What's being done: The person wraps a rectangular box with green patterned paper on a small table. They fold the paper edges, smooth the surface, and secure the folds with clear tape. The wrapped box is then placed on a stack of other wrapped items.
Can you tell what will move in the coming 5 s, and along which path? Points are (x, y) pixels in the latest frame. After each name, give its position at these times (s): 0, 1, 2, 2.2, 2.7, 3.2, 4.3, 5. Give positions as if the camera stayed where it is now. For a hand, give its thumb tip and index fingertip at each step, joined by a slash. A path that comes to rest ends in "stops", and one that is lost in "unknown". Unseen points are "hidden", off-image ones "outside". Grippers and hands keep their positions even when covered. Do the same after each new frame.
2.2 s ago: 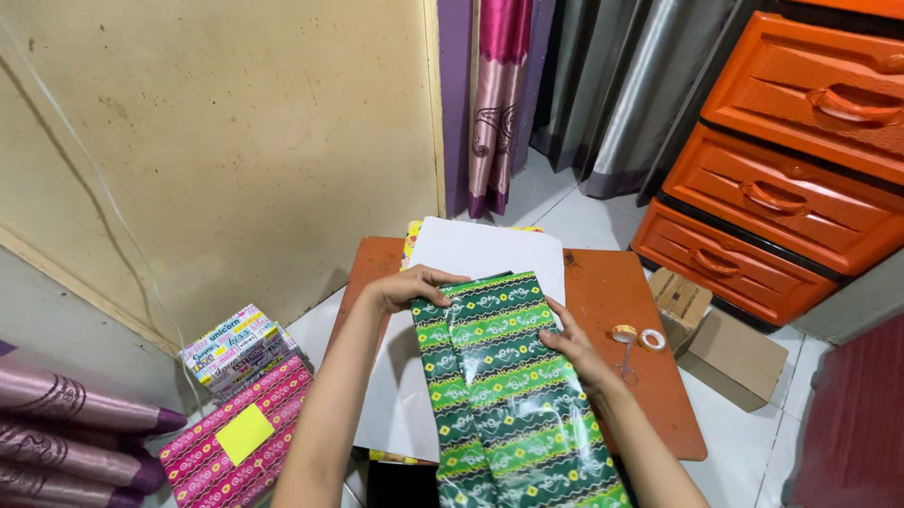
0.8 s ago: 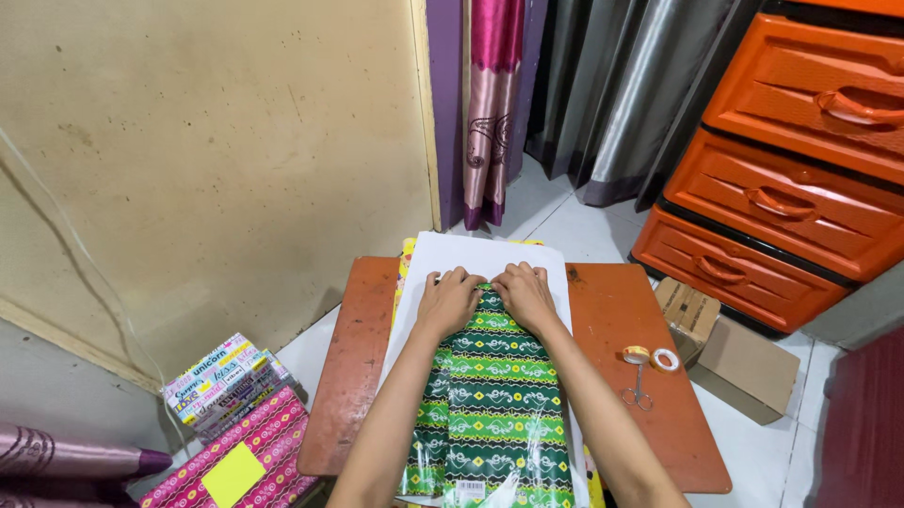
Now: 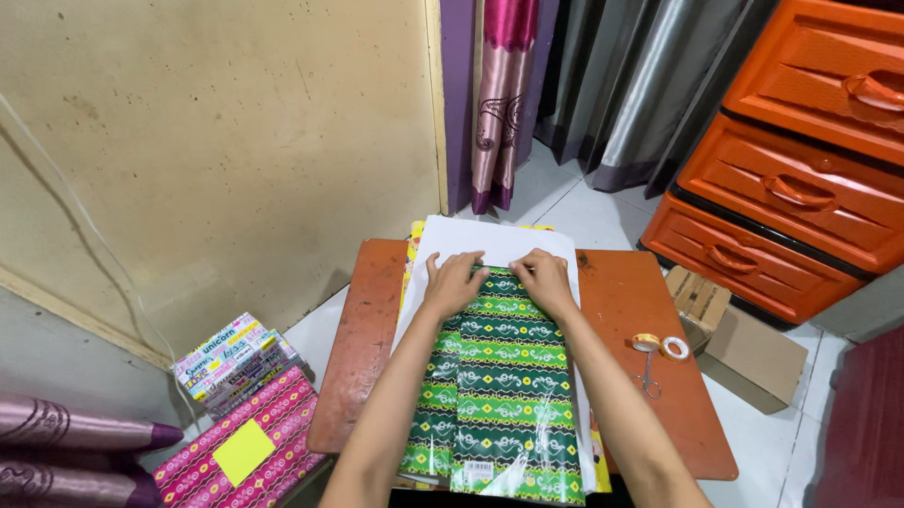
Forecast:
box in green patterned wrapping paper: (494, 367) (505, 366) (500, 333) (499, 329) (499, 335) (500, 336) (500, 327) (498, 323)
left hand: (484, 273)/(481, 257) (442, 377)/(433, 347) (416, 354)/(419, 339) (413, 363)/(419, 345) (450, 321)/(463, 308) (446, 316)/(456, 301) (560, 359)/(564, 314) (547, 383)/(561, 313)
right hand: (511, 265)/(517, 262) (558, 359)/(553, 330) (508, 418)/(526, 357) (469, 455)/(468, 414) (463, 420)/(461, 421) (489, 461)/(492, 441) (591, 433)/(581, 394) (567, 398)/(583, 403)

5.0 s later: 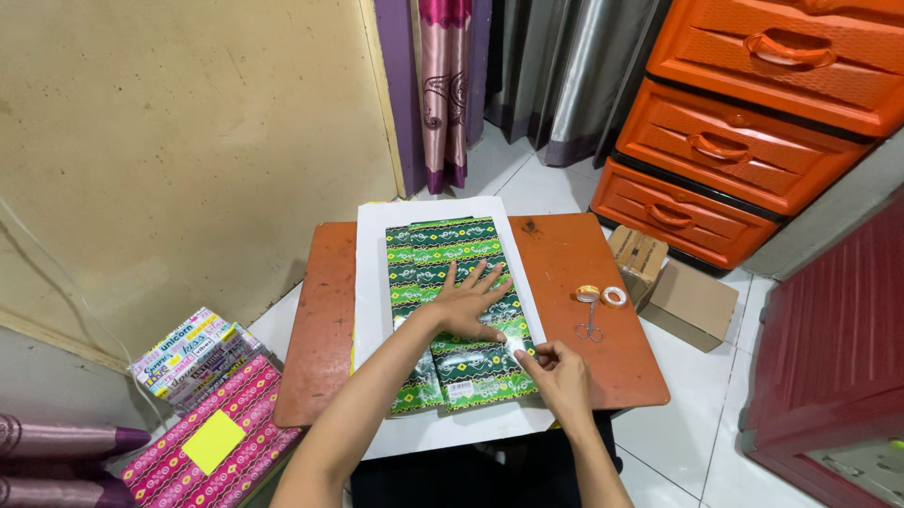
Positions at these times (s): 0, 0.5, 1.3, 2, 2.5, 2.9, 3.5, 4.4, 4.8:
left hand: (501, 344)/(511, 278) (494, 351)/(513, 280) (498, 349)/(511, 280) (476, 356)/(482, 282) (474, 352)/(481, 285) (473, 348)/(476, 327) (473, 368)/(484, 336) (466, 335)/(478, 295) (480, 338)/(482, 294)
right hand: (519, 355)/(535, 358) (511, 357)/(521, 365) (508, 335)/(527, 336) (508, 336)/(526, 334) (493, 402)/(522, 359) (517, 385)/(521, 377) (494, 374)/(497, 369) (470, 369)/(468, 356) (481, 376)/(470, 365)

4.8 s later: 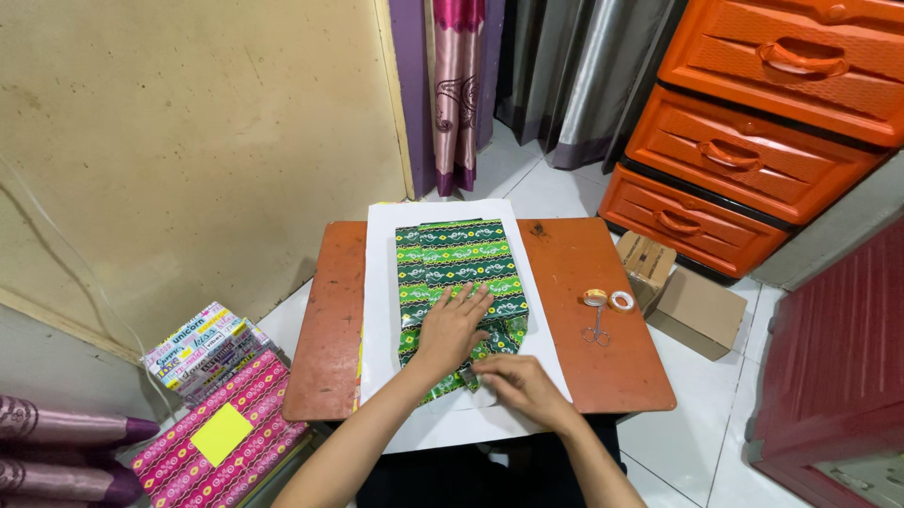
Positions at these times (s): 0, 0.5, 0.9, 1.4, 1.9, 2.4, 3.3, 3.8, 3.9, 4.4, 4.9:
left hand: (486, 338)/(490, 295) (479, 337)/(488, 297) (478, 336)/(489, 298) (475, 335)/(487, 301) (476, 331)/(488, 298) (475, 331)/(488, 298) (474, 328)/(487, 299) (466, 329)/(487, 299) (467, 326)/(484, 292) (389, 327)/(373, 336) (418, 341)/(410, 356)
right hand: (487, 376)/(476, 365) (519, 321)/(512, 300) (509, 325)/(513, 305) (515, 333)/(514, 305) (512, 334)/(514, 300) (511, 334)/(514, 300) (507, 333)/(514, 302) (501, 331)/(514, 306) (492, 333)/(497, 293) (480, 332)/(473, 294) (480, 332)/(474, 293)

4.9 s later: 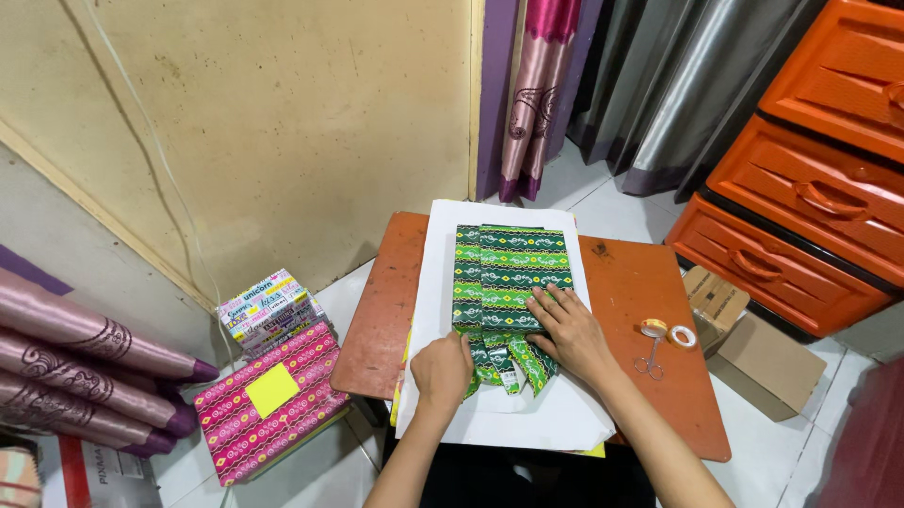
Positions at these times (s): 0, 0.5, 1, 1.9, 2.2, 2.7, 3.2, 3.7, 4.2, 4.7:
left hand: (467, 336)/(457, 349) (486, 345)/(472, 360) (446, 346)/(463, 350) (486, 339)/(488, 334) (492, 342)/(509, 306) (499, 340)/(511, 301) (503, 345)/(511, 300) (508, 338)/(517, 299) (507, 337)/(516, 299) (469, 337)/(476, 295)

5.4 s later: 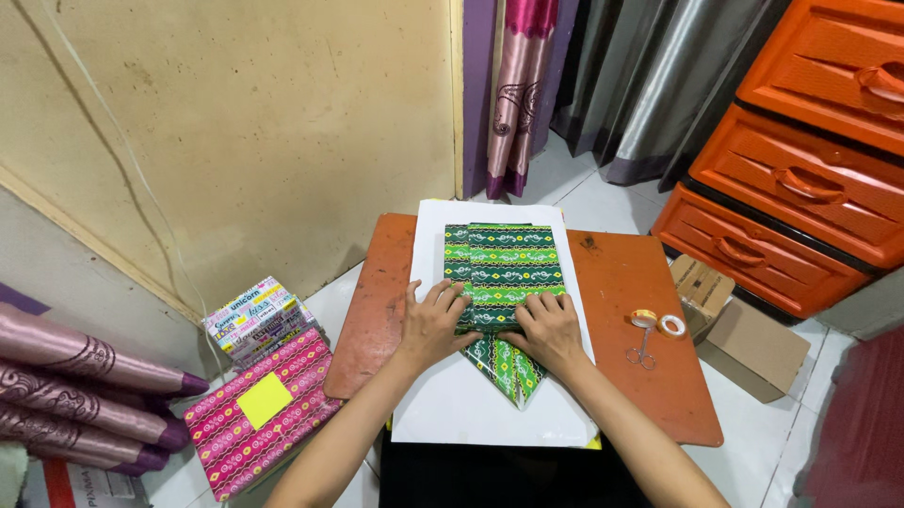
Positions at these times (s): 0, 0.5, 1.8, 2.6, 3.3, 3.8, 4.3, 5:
left hand: (476, 336)/(467, 298) (487, 387)/(479, 341) (503, 341)/(521, 292) (511, 341)/(523, 291) stops
right hand: (502, 338)/(522, 317) (502, 338)/(521, 312) (514, 337)/(526, 307) (526, 412)/(524, 347) (522, 422)/(525, 348) (534, 479)/(526, 391) (482, 435)/(478, 358) (508, 439)/(500, 383)

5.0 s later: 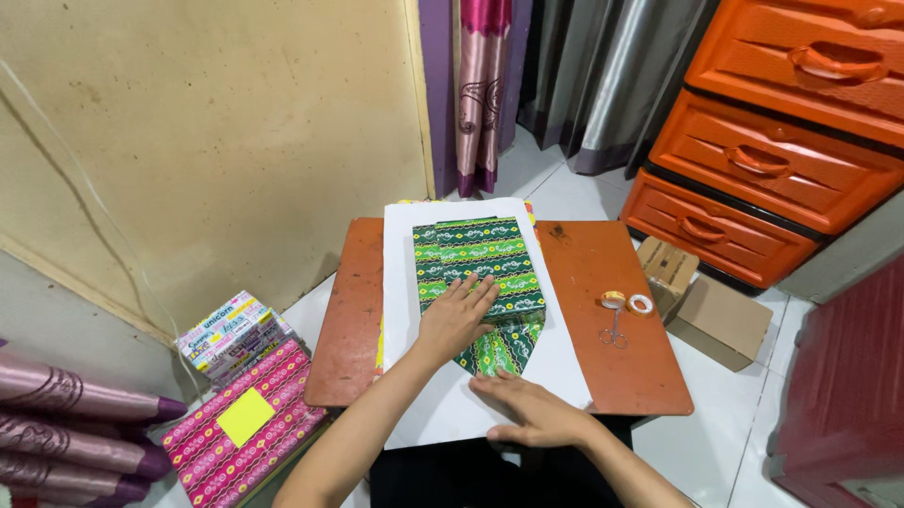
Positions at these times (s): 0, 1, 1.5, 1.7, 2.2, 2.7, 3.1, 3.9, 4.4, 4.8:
left hand: (490, 332)/(495, 286) (492, 332)/(497, 286) (493, 331)/(497, 285) (492, 331)/(496, 285) (496, 325)/(495, 284) (484, 308)/(480, 279) (484, 321)/(470, 302) (479, 322)/(466, 304) (449, 337)/(451, 301) (458, 334)/(454, 303)
right hand: (492, 429)/(480, 376) (534, 322)/(539, 300) (540, 340)/(533, 309) (525, 372)/(505, 348) (504, 364)/(500, 356) (493, 295)/(492, 291) (490, 300)/(489, 279) (521, 313)/(520, 307) stops

